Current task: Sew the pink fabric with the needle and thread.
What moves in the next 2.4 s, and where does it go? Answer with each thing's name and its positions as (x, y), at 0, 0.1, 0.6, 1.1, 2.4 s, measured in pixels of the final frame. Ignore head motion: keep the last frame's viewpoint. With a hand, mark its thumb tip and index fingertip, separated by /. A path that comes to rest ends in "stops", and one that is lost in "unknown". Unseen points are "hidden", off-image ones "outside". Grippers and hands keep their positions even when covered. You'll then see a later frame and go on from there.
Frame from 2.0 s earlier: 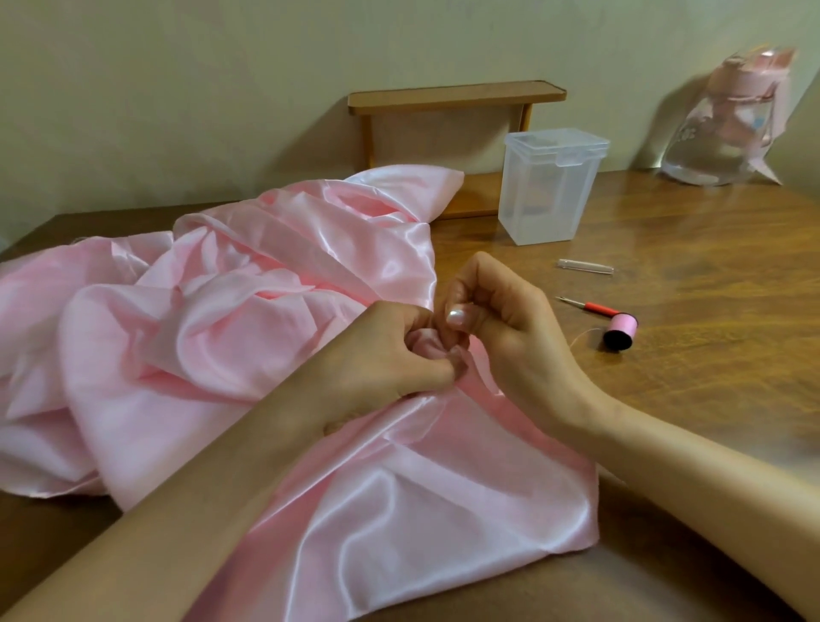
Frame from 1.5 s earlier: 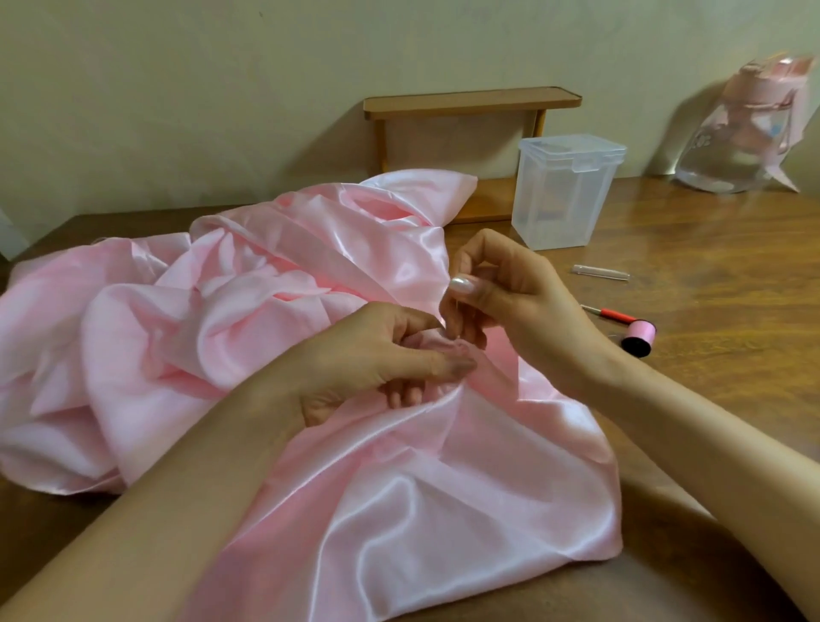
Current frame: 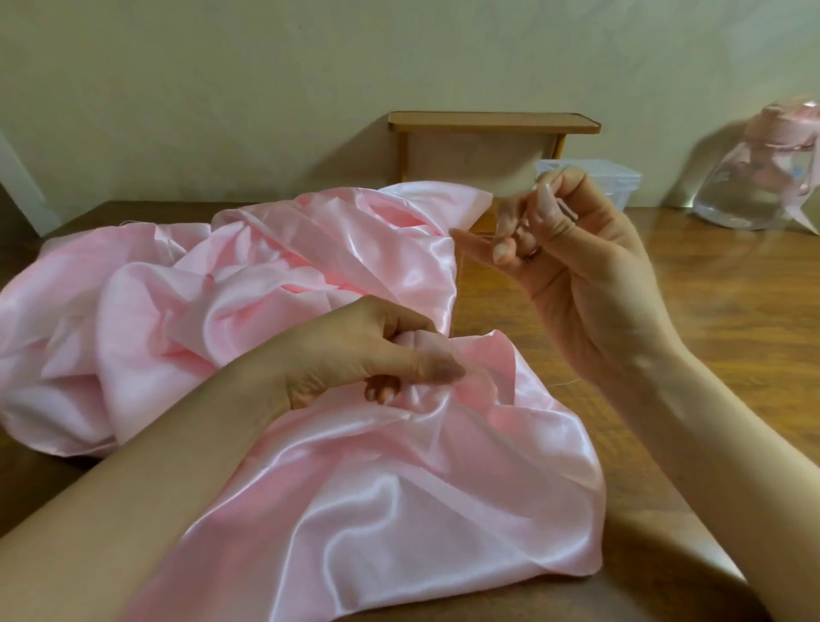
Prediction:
pink satin fabric: (301, 378) (298, 381) (306, 380) (316, 368) (333, 369)
left hand: (466, 379)/(446, 385) (473, 399)/(454, 400) (457, 302)/(452, 329) (390, 283)/(390, 296) (358, 210)/(364, 250)
right hand: (523, 199)/(534, 211) (517, 191)/(531, 202) (468, 268)/(458, 267) (501, 344)/(500, 337) (536, 358)/(505, 337)

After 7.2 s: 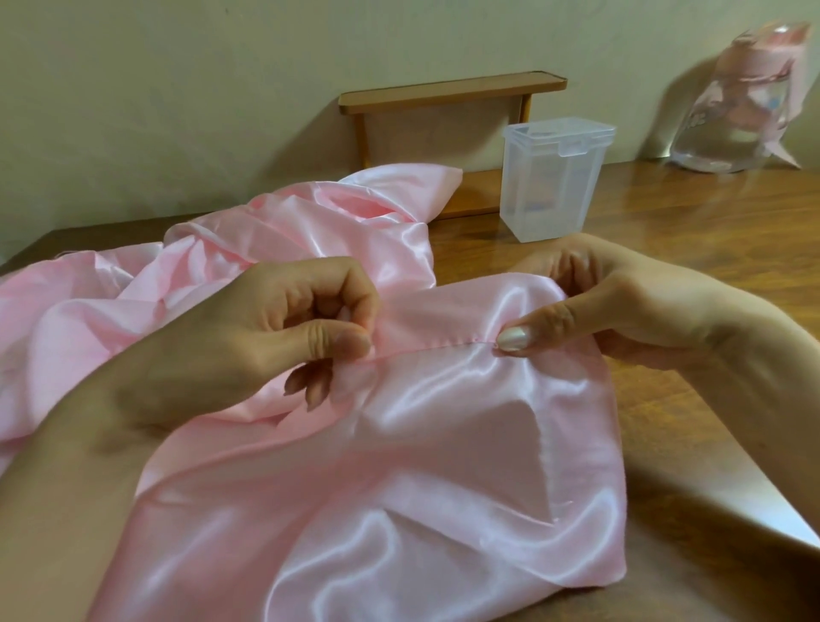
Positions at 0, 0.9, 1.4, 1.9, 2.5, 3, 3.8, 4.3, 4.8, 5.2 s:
pink satin fabric: (314, 391) (306, 396) (314, 389) (311, 393) (304, 405) (308, 398) (299, 406) (300, 407) (253, 420) (254, 404)
left hand: (390, 339)/(365, 341) (315, 328)/(345, 313) (303, 272)/(300, 268) (271, 186)/(328, 227) (393, 352)/(396, 357) (344, 390)/(320, 375) (363, 402)/(361, 385) (327, 376)/(335, 357) (267, 302)/(310, 299) (312, 330)/(351, 289)
right hand: (515, 351)/(509, 355) (508, 336)/(506, 347) (485, 368)/(479, 351) (492, 361)/(479, 361) (536, 371)/(521, 347) (523, 368)/(516, 363) (508, 364)/(482, 363) (531, 366)/(510, 344) (538, 288)/(496, 248) (528, 264)/(494, 256)

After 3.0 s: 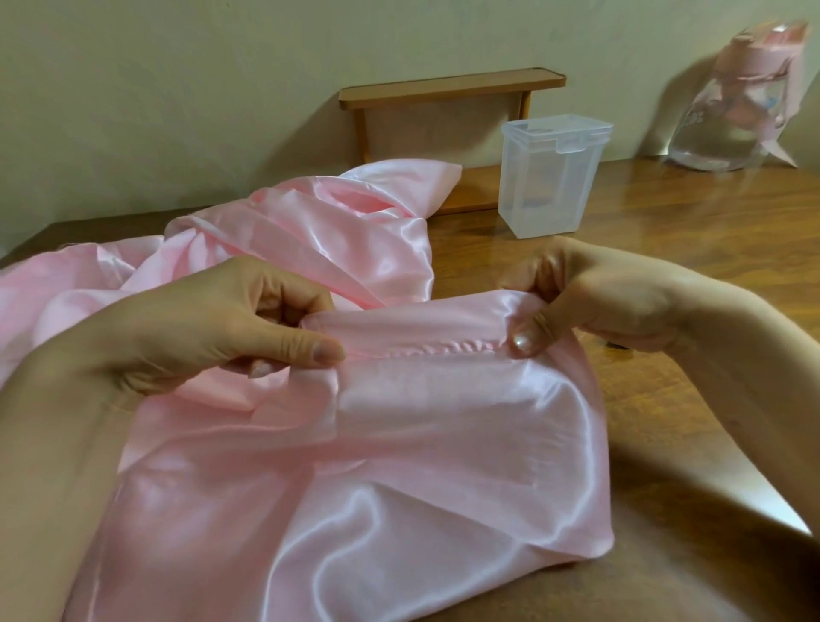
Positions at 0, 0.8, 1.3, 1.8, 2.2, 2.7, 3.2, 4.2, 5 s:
pink satin fabric: (307, 385) (297, 394) (296, 397) (235, 416) (238, 396) (251, 390) (259, 392) (255, 393) (246, 406)
left hand: (342, 375)/(319, 364) (360, 389)/(358, 373) (326, 362)/(333, 347) (268, 289)/(310, 289) (311, 318)/(350, 280) (344, 311)/(350, 280) (344, 298)/(338, 301) (324, 273)/(326, 270) (327, 364)/(317, 361)
right hand: (517, 358)/(509, 353) (502, 355)/(477, 355) (524, 357)/(504, 336) (530, 280)/(489, 241) (522, 257)/(488, 249) (518, 263)/(481, 247) (503, 284)/(465, 251) (528, 277)/(481, 246) (463, 233)/(459, 233)

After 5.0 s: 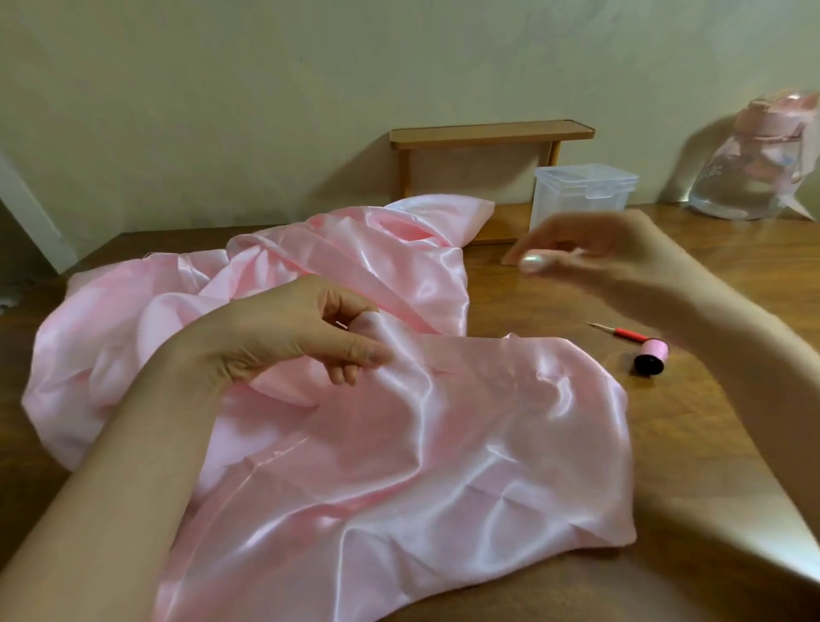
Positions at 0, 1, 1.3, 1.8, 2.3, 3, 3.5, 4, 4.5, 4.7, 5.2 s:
sewing needle with thread: hidden hidden hidden hidden hidden hidden (472, 268) (464, 279) (454, 293) (449, 299) (601, 169)
left hand: (390, 369)/(378, 366) (415, 371)/(399, 352) (411, 362)/(404, 355) (414, 367)/(406, 355) (417, 311)/(402, 337) (435, 294)/(453, 243) (344, 208)/(357, 237) (382, 238)/(397, 251) (451, 305)/(427, 286) (458, 285)/(441, 276) (431, 338)/(431, 329)
right hand: (514, 266)/(508, 265) (436, 335)/(434, 346) (467, 273)/(443, 279) (435, 318)/(437, 334) (468, 272)/(447, 283) (455, 288)/(442, 312) (474, 272)/(478, 296) (480, 314)/(483, 323) (435, 302)/(431, 299) (440, 302)/(453, 297) (613, 184)/(626, 188)

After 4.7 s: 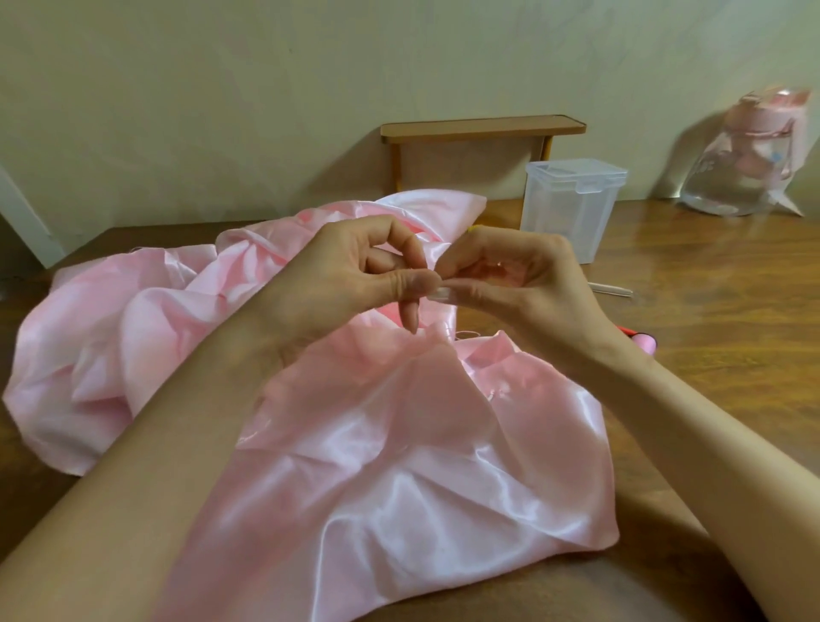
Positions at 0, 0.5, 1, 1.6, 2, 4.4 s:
pink satin fabric: (314, 391) (319, 388) (319, 390) (326, 386) (331, 385) (347, 377)
sewing needle with thread: (433, 292) (587, 162) (550, 203) (498, 260) (458, 303) (468, 340)
left hand: (441, 278)/(425, 269) (419, 333)/(419, 324) (427, 314)/(427, 314) (436, 366)/(415, 371) (443, 358)/(423, 360) (451, 369)/(425, 358)
right hand: (424, 295)/(437, 290) (600, 177)/(612, 181) (496, 279)/(503, 273) (495, 332)/(492, 326) (493, 326)/(508, 309) (487, 348)/(475, 348)

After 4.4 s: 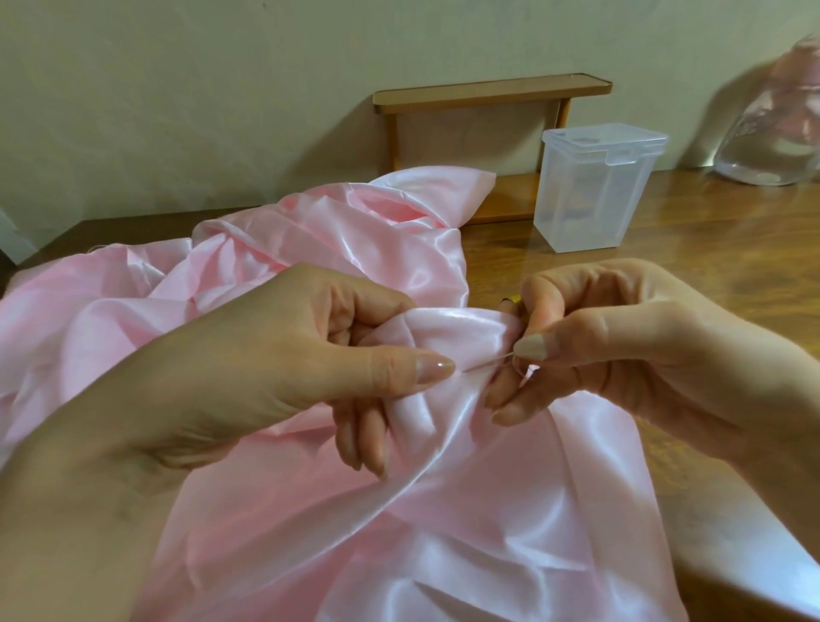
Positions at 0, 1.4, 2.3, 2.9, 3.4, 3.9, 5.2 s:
pink satin fabric: (333, 417) (336, 451) (336, 454) (335, 435) (340, 442) stops
sewing needle with thread: (488, 363) (446, 410) (462, 404) (469, 400) (473, 396) stops
left hand: (470, 420)/(433, 390) (451, 403)/(430, 418) (456, 394)/(415, 395) (444, 418)/(430, 412) (441, 422)/(433, 412) (437, 418)/(456, 414) (444, 415)/(457, 411)
right hand: (513, 376)/(496, 372) (441, 424)/(453, 418) (459, 416)/(461, 419) (485, 401)/(463, 407) (485, 421)/(480, 409) (503, 415)/(470, 402) (492, 405)/(487, 409)

